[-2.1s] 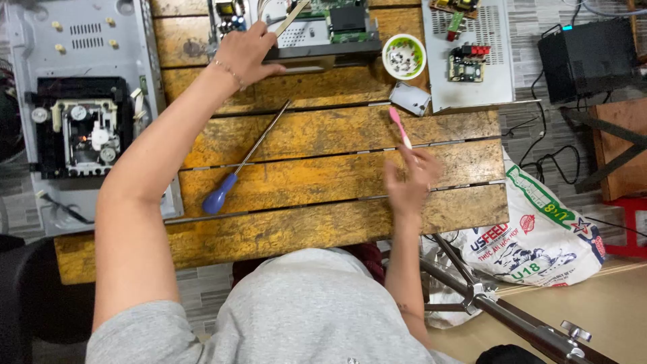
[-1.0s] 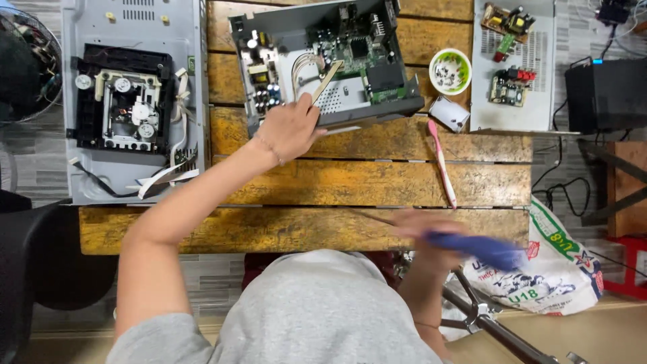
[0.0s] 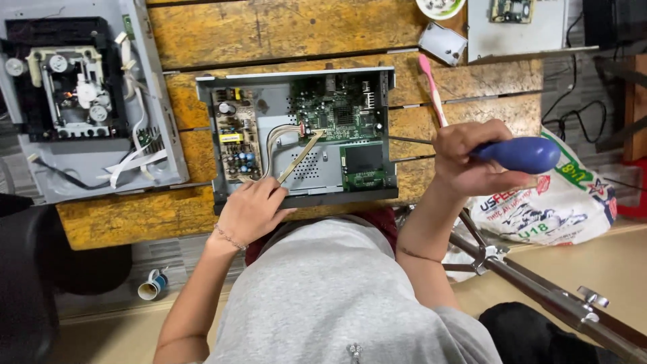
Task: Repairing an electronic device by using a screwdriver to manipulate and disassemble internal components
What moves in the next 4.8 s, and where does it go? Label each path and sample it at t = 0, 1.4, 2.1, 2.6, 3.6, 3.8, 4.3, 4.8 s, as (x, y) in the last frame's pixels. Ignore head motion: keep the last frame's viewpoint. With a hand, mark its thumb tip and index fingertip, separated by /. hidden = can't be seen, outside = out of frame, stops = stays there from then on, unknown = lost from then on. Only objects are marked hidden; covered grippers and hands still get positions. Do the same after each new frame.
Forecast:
blue-handled screwdriver: (485, 151) (472, 152) (468, 146) (471, 102) (489, 133) (488, 134) (479, 136) (480, 141)
left hand: (295, 209)/(281, 194) (295, 210)/(288, 189) stops
right hand: (524, 184)/(469, 150) (520, 189)/(456, 147) (521, 172)/(456, 155) (525, 104)/(465, 124) (499, 123)/(513, 122) (500, 124)/(515, 123) (498, 128)/(514, 126) (502, 130)/(516, 131)

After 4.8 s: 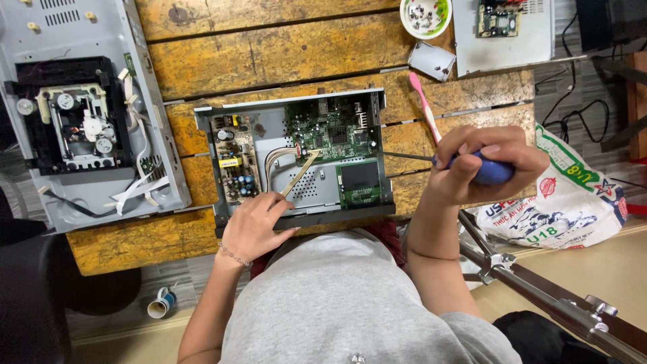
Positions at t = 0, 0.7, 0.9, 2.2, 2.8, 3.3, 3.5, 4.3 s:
blue-handled screwdriver: (461, 165) (450, 170) (447, 169) (439, 170) (435, 161) (443, 169) (442, 159) (455, 153)
left hand: (297, 229)/(290, 208) (296, 228)/(289, 208) (297, 228)/(288, 209) (298, 229)/(290, 207) (294, 229)/(291, 209) (293, 227)/(289, 209) (293, 227)/(289, 208) (343, 201)/(341, 180)
right hand: (475, 160)/(492, 157) (455, 168)/(476, 164) (452, 164)/(472, 162) (429, 185)/(460, 167) (459, 183)/(432, 186) (491, 175)/(461, 159) (468, 187)/(464, 148) (459, 162)/(433, 140)

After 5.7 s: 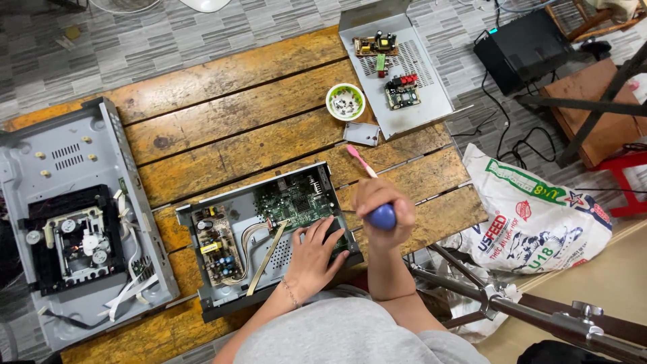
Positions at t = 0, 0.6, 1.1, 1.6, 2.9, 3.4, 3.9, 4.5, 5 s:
blue-handled screwdriver: (373, 214) (377, 208) (365, 209) (372, 209) (367, 220) (374, 219) (379, 227) (377, 220) (384, 218)
right hand: (399, 207)/(363, 216) (418, 210)/(388, 191) (390, 218)/(359, 199) (388, 231)/(385, 197) (375, 249)/(359, 212) (414, 230)/(369, 214) (397, 238)/(369, 223) (404, 222)/(380, 213) (397, 231)/(408, 203)

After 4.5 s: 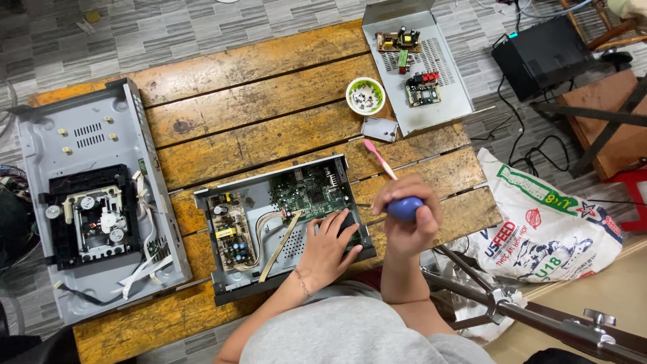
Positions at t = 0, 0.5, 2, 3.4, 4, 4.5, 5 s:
blue-handled screwdriver: (394, 207) (401, 206) (401, 223) (437, 245) (437, 245) (448, 254) (443, 248)
left hand: (362, 246)/(356, 227) (361, 244)/(357, 225) (359, 245)/(356, 224) (356, 198)/(343, 203) (349, 196)/(343, 200) unknown
right hand: (422, 210)/(397, 201) (415, 218)/(427, 192) (412, 263)/(414, 212) (522, 300)/(485, 276) (524, 304)/(482, 282) (524, 311)/(490, 283) (524, 298)/(489, 274)

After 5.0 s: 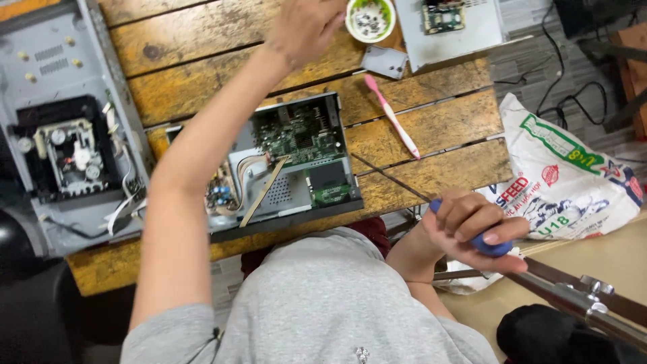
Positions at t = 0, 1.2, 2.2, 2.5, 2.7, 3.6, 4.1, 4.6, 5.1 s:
blue-handled screwdriver: (437, 206) (302, 193) (250, 192) (248, 170) (259, 171) (254, 170) (258, 187) (232, 165) (216, 180)
left hand: (339, 23)/(332, 22) (277, 206)/(277, 195) (272, 178)/(268, 177) (275, 168)/(269, 171) (279, 166)/(272, 167) (282, 164)/(271, 168) (275, 166)/(271, 168) (277, 169)/(274, 168) (277, 161)/(273, 166)
right hand: (522, 269)/(486, 239) (324, 205)/(304, 194) (262, 218)/(254, 167) (265, 179)/(247, 160) (278, 166)/(258, 158) (268, 171)/(254, 165) (301, 198)/(254, 197) (233, 161)/(224, 155) (208, 193)/(208, 177)

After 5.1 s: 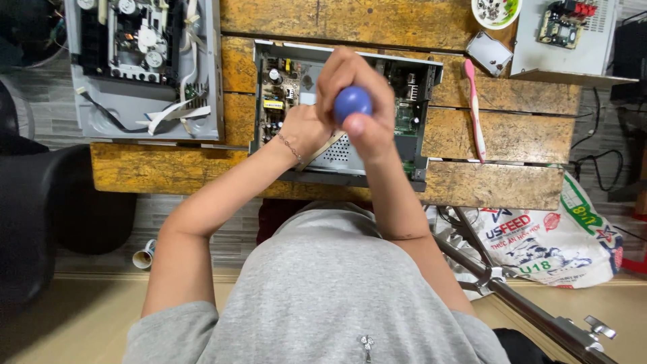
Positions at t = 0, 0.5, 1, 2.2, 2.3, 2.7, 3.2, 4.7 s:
blue-handled screwdriver: (350, 107) (319, 143) (363, 145) (375, 137) (371, 145) (375, 135) (372, 146) (391, 116)
left hand: (336, 119)/(328, 123) (345, 118)/(343, 124) (332, 135)/(339, 125) (334, 123)/(339, 128) (330, 124)/(334, 126) (339, 132)/(341, 129) (335, 133)/(332, 127) (333, 118)/(330, 123)
right hand: (349, 117)/(330, 102) (350, 161)/(306, 123) (374, 132)/(324, 132) (403, 137)/(347, 111) (369, 180)/(354, 127) (380, 144)/(355, 116) (352, 168)/(360, 136) (429, 139)/(393, 106)

